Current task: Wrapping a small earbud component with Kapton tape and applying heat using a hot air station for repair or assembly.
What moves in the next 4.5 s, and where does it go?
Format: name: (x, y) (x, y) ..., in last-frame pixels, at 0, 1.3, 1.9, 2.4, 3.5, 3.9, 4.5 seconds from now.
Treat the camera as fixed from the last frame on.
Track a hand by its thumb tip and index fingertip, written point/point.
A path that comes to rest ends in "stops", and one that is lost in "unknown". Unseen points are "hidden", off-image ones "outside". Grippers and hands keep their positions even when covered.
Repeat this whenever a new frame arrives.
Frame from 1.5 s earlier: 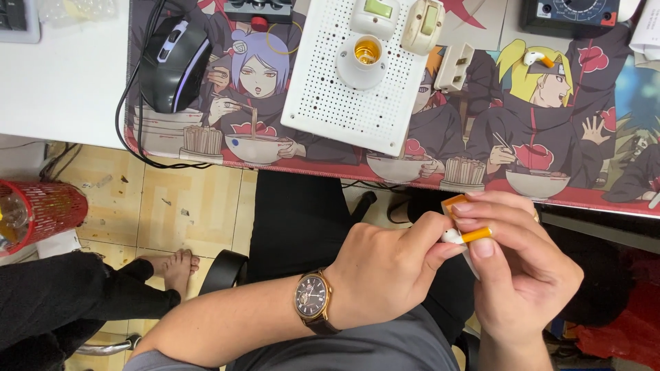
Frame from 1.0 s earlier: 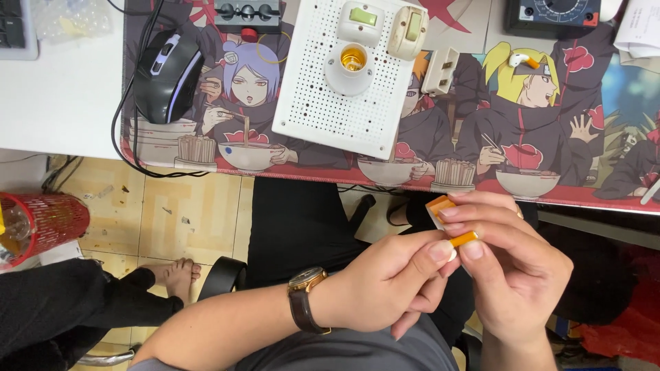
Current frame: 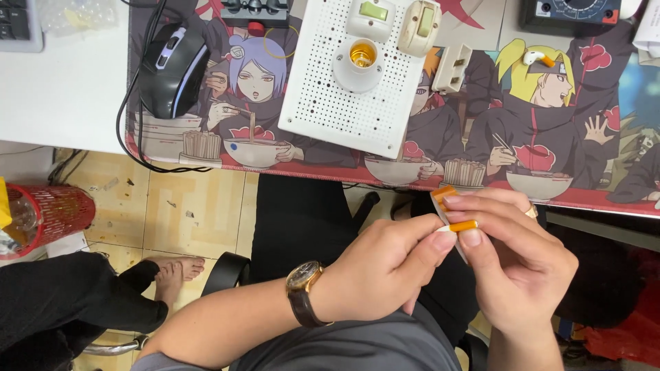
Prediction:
white earbud with orange-taped stem: (457, 227) (449, 219) (446, 232) (441, 224) (482, 148) (449, 141) (443, 147)
roll of orange Kapton tape: (451, 204) (444, 202) (442, 204) (416, 223) (489, 166) (455, 171) (449, 181)
metal tweezers: hidden hidden hidden hidden hidden (659, 225) (546, 218)
left hand: (449, 236)/(430, 269) (429, 220)/(428, 220) (433, 212)/(416, 260) (450, 244)/(452, 202) (482, 153)/(486, 145) (458, 147)/(454, 144) (448, 151)/(448, 139)
right hand: (461, 226)/(453, 219) (456, 219)/(446, 214) (453, 230)/(445, 225) (452, 222)/(442, 219) outside outside/(649, 187) (518, 178)/(523, 176)

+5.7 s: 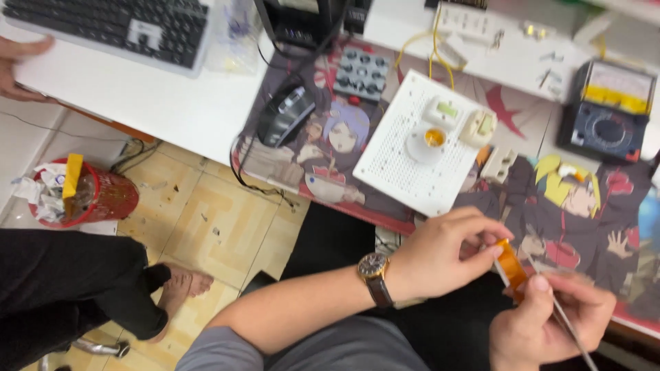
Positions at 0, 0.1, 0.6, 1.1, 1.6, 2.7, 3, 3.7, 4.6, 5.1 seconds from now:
white earbud with orange-taped stem: (497, 243) (498, 242) (497, 242) (502, 253) hidden (516, 282) (513, 271) (505, 245) (530, 279) (523, 296)
roll of orange Kapton tape: (510, 268) (514, 264) (511, 257) (522, 268) (546, 266) (569, 274) (576, 277) outside outside outside
metal tweezers: (563, 317) (565, 315) (556, 319) (557, 312) (595, 303) (603, 281) outside outside (590, 323) (590, 314)
left hand: (496, 249)/(509, 238) (499, 249)/(510, 240) (500, 248)/(506, 237) (498, 252)/(509, 246) (515, 274)/(532, 281) (517, 270)/(525, 269) (496, 302)/(509, 302) (498, 238)/(501, 232) (528, 298)/(531, 234) (515, 302)/(520, 284)
right hand: (543, 272)/(552, 282) (543, 271)/(546, 281) (529, 269)/(540, 273) (552, 265)/(561, 270) (589, 295)/(601, 308) (520, 284)/(532, 284) (529, 302)/(523, 302) (654, 270)/outside (544, 292)/(555, 288) (535, 305)/(545, 301)

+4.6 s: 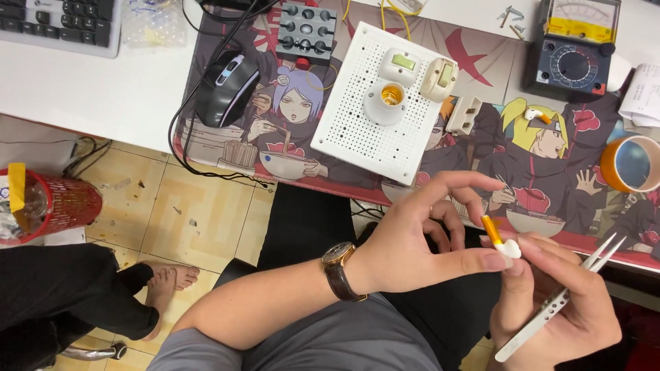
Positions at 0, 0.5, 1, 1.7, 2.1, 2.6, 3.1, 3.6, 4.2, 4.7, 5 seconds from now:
white earbud with orange-taped stem: (499, 239) (494, 257) (482, 258) (466, 250) (491, 267) (425, 197) (466, 229) (479, 246) (474, 243) (471, 231) (474, 230)
metal tweezers: (557, 302) (557, 299) (552, 308) (533, 312) (559, 321) (570, 236) (657, 175) stops
left hand: (497, 261)/(498, 191) (484, 266)/(489, 247) (477, 266)/(481, 255) (468, 253)/(468, 247) (477, 269)/(479, 251) (427, 203)/(432, 204) (456, 233)/(466, 226) (469, 247)/(482, 240) (472, 269)/(467, 242) (461, 238)/(462, 221) (462, 240)/(461, 221)
right hand: (515, 249)/(526, 243) (506, 264)/(517, 258) (488, 263)/(507, 262) (476, 272)/(481, 268) (476, 281)/(508, 277) (563, 217)/(587, 214) unknown

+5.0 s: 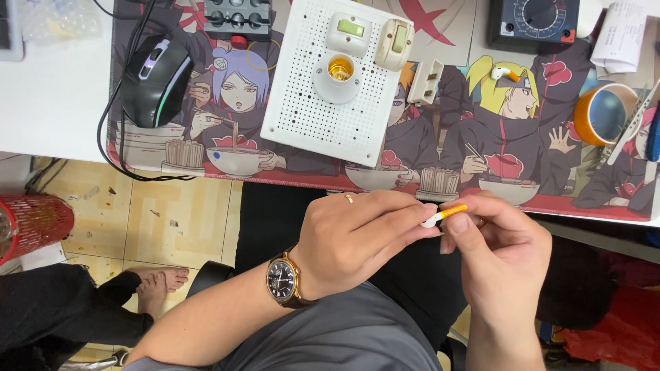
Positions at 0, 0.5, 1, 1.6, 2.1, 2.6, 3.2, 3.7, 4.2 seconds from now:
white earbud with orange-taped stem: (444, 214) (438, 215) (440, 231) (435, 247) (458, 262) (462, 265) (434, 277) (415, 239) (374, 195)
left hand: (432, 228)/(428, 209) (427, 229)/(416, 211) (433, 245)/(420, 226) (437, 252)/(422, 249) (440, 247)/(427, 255) (452, 267)/(475, 238) (432, 283)/(445, 277) (418, 237)/(438, 269) (375, 198)/(378, 199)
right hand: (456, 218)/(456, 204) (449, 216)/(454, 216) (475, 237)/(467, 215) (445, 250)/(444, 243) (451, 269)/(474, 252) (462, 265)/(480, 263) (447, 278)/(443, 270) (483, 218)/(482, 220) (424, 201)/(420, 194)

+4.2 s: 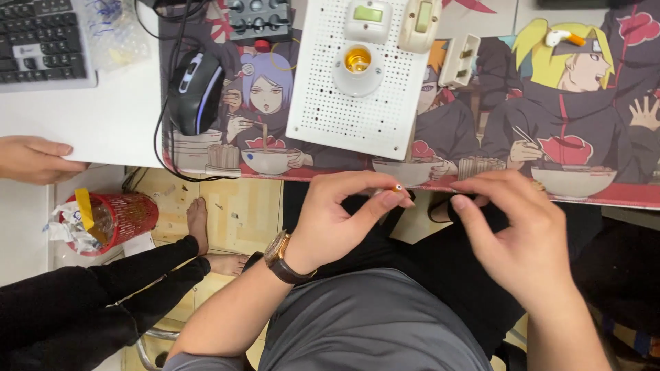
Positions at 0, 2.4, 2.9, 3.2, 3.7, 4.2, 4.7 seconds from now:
white earbud with orange-taped stem: (397, 191) (326, 131) (301, 143) (286, 151) (265, 161) (255, 162) (281, 149)
black and yellow hot air gun: hidden (465, 197) (465, 197) (465, 197) (463, 214) (459, 238) (455, 270)
left hand: (397, 195)/(402, 195) (328, 144)/(340, 127) unknown
right hand: (460, 194)/(455, 187) (452, 210)/(456, 189) (353, 283)/(357, 279) (393, 222)/(392, 220) (397, 177)/(394, 172) (427, 212)/(423, 191) (437, 266)/(437, 238)

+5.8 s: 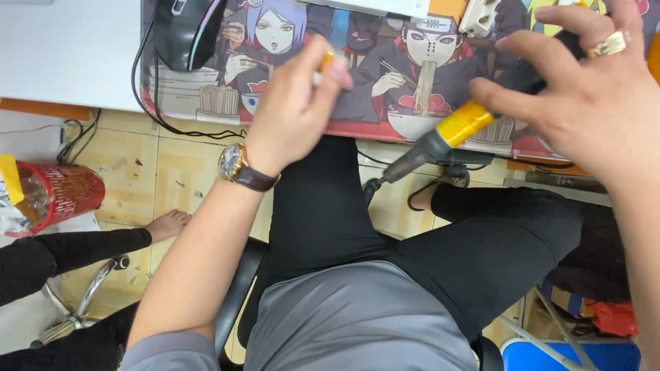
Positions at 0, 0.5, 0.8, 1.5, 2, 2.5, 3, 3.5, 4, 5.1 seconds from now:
white earbud with orange-taped stem: (324, 66) (460, 51) (447, 47) (386, 99) (372, 194) (371, 195) (371, 196) (381, 216) (402, 239) (441, 258)
black and yellow hot air gun: (485, 108) (475, 90) (498, 83) (449, 104) (439, 199) (432, 199) (426, 199) (435, 213) (497, 263) (506, 271)
left hand: (339, 63)/(342, 80) (467, 114)/(461, 71) (469, 103)/(446, 68) (400, 148)/(388, 116) (369, 208)/(388, 191) (354, 212)/(356, 194) (384, 218)/(378, 195) (384, 219)/(384, 212) (429, 257)/(421, 240) (468, 293)/(449, 267)
right hand: (503, 69)/(485, 84) (513, 80)/(627, 14) (580, 92)/(555, 91) (533, 110)/(522, 106) (523, 182)/(530, 175) (514, 116)/(530, 98) (532, 99)/(516, 75) (500, 120)/(481, 89) (620, 293)/outside unknown

